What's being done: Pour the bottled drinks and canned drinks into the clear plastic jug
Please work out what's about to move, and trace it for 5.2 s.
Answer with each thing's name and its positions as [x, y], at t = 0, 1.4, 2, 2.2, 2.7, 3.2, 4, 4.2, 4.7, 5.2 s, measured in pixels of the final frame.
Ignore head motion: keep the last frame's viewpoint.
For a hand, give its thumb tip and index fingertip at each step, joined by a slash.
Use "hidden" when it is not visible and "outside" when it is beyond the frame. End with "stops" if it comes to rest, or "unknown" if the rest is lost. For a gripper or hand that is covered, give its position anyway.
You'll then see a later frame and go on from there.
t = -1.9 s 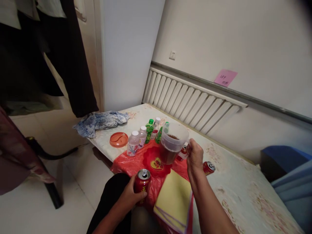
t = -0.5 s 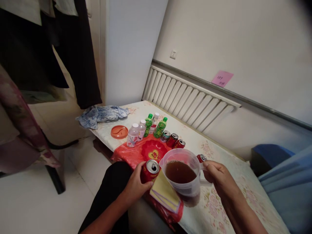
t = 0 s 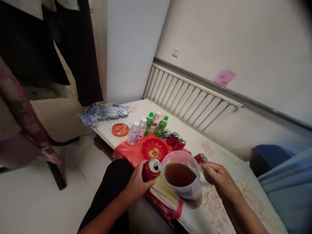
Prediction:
right hand: [201, 164]/[211, 176] [197, 165]/[209, 176] [196, 165]/[208, 174] [196, 164]/[209, 175] [196, 165]/[206, 175] [196, 165]/[206, 175] stops

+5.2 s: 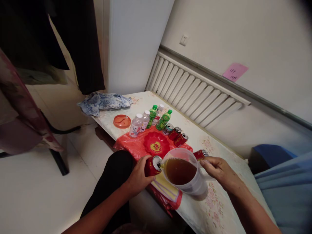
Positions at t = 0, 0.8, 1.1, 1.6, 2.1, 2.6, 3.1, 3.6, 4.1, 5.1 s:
clear plastic jug: [184, 173] [183, 167] [183, 165] [170, 136] [164, 135] stops
red drink can: [154, 166] [154, 165] [152, 163] [152, 163] [151, 161] [158, 165] [174, 177] [194, 186] [215, 180] [211, 162]
left hand: [152, 176]/[153, 157] [153, 175]/[152, 157] [152, 173]/[150, 156] [150, 174]/[150, 157] [150, 172]/[150, 156] [156, 175]/[155, 157] [169, 187]/[170, 166] [173, 180]/[174, 169] [173, 169]/[175, 163] [172, 169]/[174, 163]

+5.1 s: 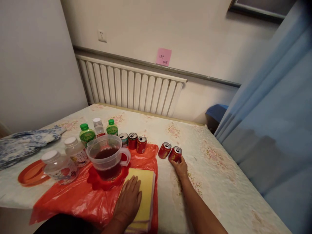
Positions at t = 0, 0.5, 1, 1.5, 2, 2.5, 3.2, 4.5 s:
right hand: [172, 159]/[176, 154] [172, 160]/[176, 155] [172, 160]/[176, 155] [171, 159]/[175, 155] [171, 158]/[175, 155] [171, 159]/[177, 154] [167, 150]/[166, 140] [163, 151]/[161, 144]

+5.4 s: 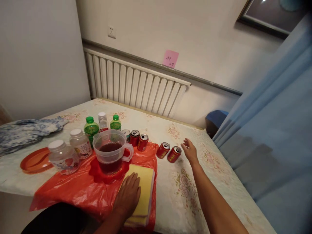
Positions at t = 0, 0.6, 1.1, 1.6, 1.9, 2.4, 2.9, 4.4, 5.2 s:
right hand: [181, 145]/[183, 139] [173, 160]/[174, 155] unknown

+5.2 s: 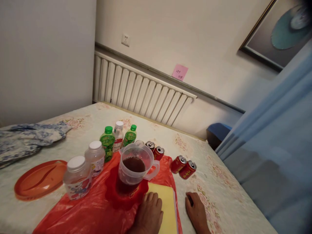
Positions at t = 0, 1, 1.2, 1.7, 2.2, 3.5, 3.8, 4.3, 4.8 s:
red drink can: [158, 154] [160, 154] [158, 153] [169, 164] [173, 194] [167, 204] [167, 203] [164, 209] [164, 210]
left hand: [161, 210]/[161, 206] [161, 212]/[161, 208] [161, 212]/[162, 209] [163, 214]/[167, 203] [160, 203]/[165, 188] [164, 229]/[166, 193] [164, 226]/[166, 194] [163, 222]/[165, 199] [162, 219]/[166, 197]
right hand: [187, 198]/[186, 196] [157, 156]/[163, 147] [154, 154]/[160, 146] [168, 162]/[172, 153] [178, 198]/[178, 175] [168, 218]/[170, 185] [166, 215]/[171, 185] [165, 211]/[171, 184] [165, 210]/[170, 185]

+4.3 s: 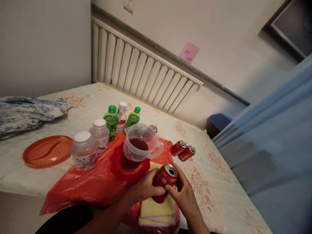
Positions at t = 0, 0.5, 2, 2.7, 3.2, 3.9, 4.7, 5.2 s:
red drink can: [165, 183] [165, 183] [165, 179] [166, 179] [165, 177] [165, 177] [161, 186] [156, 189]
left hand: [164, 192]/[166, 175] [163, 190]/[166, 173] [163, 181]/[165, 170] [164, 183]/[166, 172] [164, 182]/[166, 169] [164, 181]/[167, 167] [160, 197]/[165, 174] [154, 204]/[160, 180]
right hand: [166, 184]/[172, 163] [167, 183]/[172, 164] [167, 181]/[169, 166] [166, 181]/[169, 167] [168, 180]/[170, 165] [168, 181]/[170, 164] [169, 145]/[162, 147] [156, 138]/[158, 150]

